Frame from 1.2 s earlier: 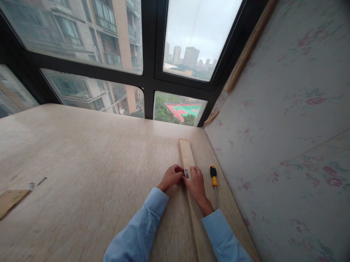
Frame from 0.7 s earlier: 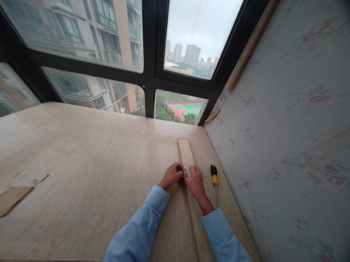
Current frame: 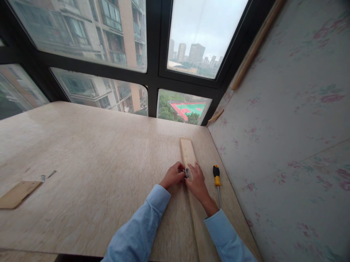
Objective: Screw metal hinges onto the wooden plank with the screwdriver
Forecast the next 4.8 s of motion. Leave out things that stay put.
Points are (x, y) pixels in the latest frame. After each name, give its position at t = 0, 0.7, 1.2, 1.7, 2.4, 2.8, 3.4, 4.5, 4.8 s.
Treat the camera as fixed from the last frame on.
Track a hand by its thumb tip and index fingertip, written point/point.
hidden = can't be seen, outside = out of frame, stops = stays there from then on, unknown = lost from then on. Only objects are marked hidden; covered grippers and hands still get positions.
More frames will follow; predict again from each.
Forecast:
small wooden board: (19, 194) (19, 194) (19, 194) (22, 195) (28, 186) (115, 172) (170, 173) (177, 173) (177, 173)
left hand: (184, 174)/(184, 171) (180, 170)/(180, 166) (112, 170)/(114, 166) (22, 206)/outside (21, 202)/(8, 190) (109, 187)/(110, 168) (170, 171)/(171, 169) (182, 173)/(179, 169) (184, 173)/(181, 168)
right hand: (187, 178)/(187, 165) (186, 175)/(184, 173) (185, 179)/(185, 173) (185, 179)/(186, 172) (187, 179)/(188, 172) (187, 177)/(186, 173) (187, 176)/(186, 173) (186, 177)/(184, 167) (186, 177)/(183, 168)

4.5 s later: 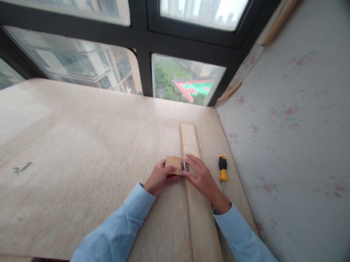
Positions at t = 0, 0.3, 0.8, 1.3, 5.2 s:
dark metal screw: (26, 167) (26, 167) (26, 167) (26, 167) (182, 153)
right hand: (184, 172)/(182, 159) (184, 171)/(181, 160) (184, 171)/(181, 161) (185, 170)/(182, 159) (183, 152)/(180, 149)

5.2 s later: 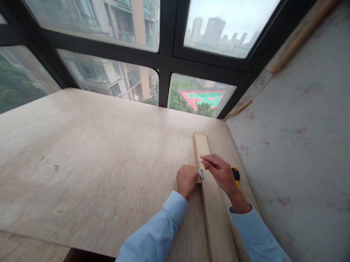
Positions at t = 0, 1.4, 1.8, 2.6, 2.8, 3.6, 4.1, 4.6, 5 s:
yellow and black screwdriver: (236, 177) (236, 177) (236, 177) (236, 177) (238, 184) (258, 162) (232, 156) stops
dark metal screw: (201, 162) (199, 171) stops
right hand: (203, 161)/(199, 158) (204, 170)/(195, 168) (199, 169)/(197, 170) (239, 174)/(238, 171) (236, 180)/(239, 180) (248, 163)/(246, 153) (227, 158)/(222, 149) (224, 158)/(220, 150) (224, 157)/(221, 149)

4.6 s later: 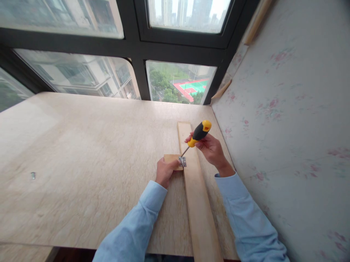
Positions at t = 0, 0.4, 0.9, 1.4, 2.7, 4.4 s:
right hand: (195, 143)/(191, 135) (195, 141)/(193, 134) (187, 148)/(194, 140) (190, 147)/(188, 132) (183, 146)/(191, 130) (183, 146)/(192, 129)

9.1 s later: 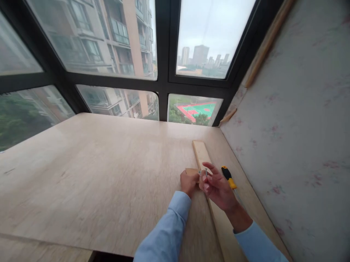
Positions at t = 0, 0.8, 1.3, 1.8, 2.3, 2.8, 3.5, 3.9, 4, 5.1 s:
yellow and black screwdriver: (231, 182) (231, 182) (231, 182) (231, 182) (231, 182) (231, 182) (232, 174) (246, 166) (243, 163) (222, 160)
right hand: (208, 177)/(204, 164) (208, 173)/(205, 171) (205, 176)/(202, 175) (205, 177)/(200, 175) (205, 177)/(200, 175) (203, 178)/(203, 175) (229, 174)/(229, 172) (248, 168)/(246, 159) (243, 165)/(241, 156) (223, 162)/(218, 155)

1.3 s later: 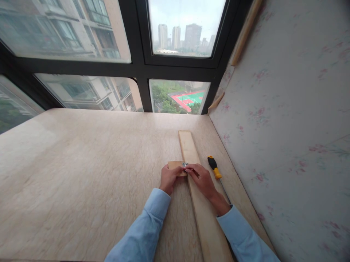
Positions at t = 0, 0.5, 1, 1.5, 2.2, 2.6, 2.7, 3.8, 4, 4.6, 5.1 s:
yellow and black screwdriver: (217, 172) (217, 172) (217, 172) (217, 172) (216, 165) (226, 157) (222, 154) (200, 153) stops
right hand: (187, 169)/(184, 168) (187, 171)/(182, 169) (187, 171)/(182, 169) (185, 172)/(185, 169) (213, 165)/(213, 163) (229, 159)/(228, 150) (223, 157)/(222, 146) (201, 155)/(197, 147) (202, 155)/(197, 148) (202, 156)/(197, 148) (198, 162)/(198, 153)

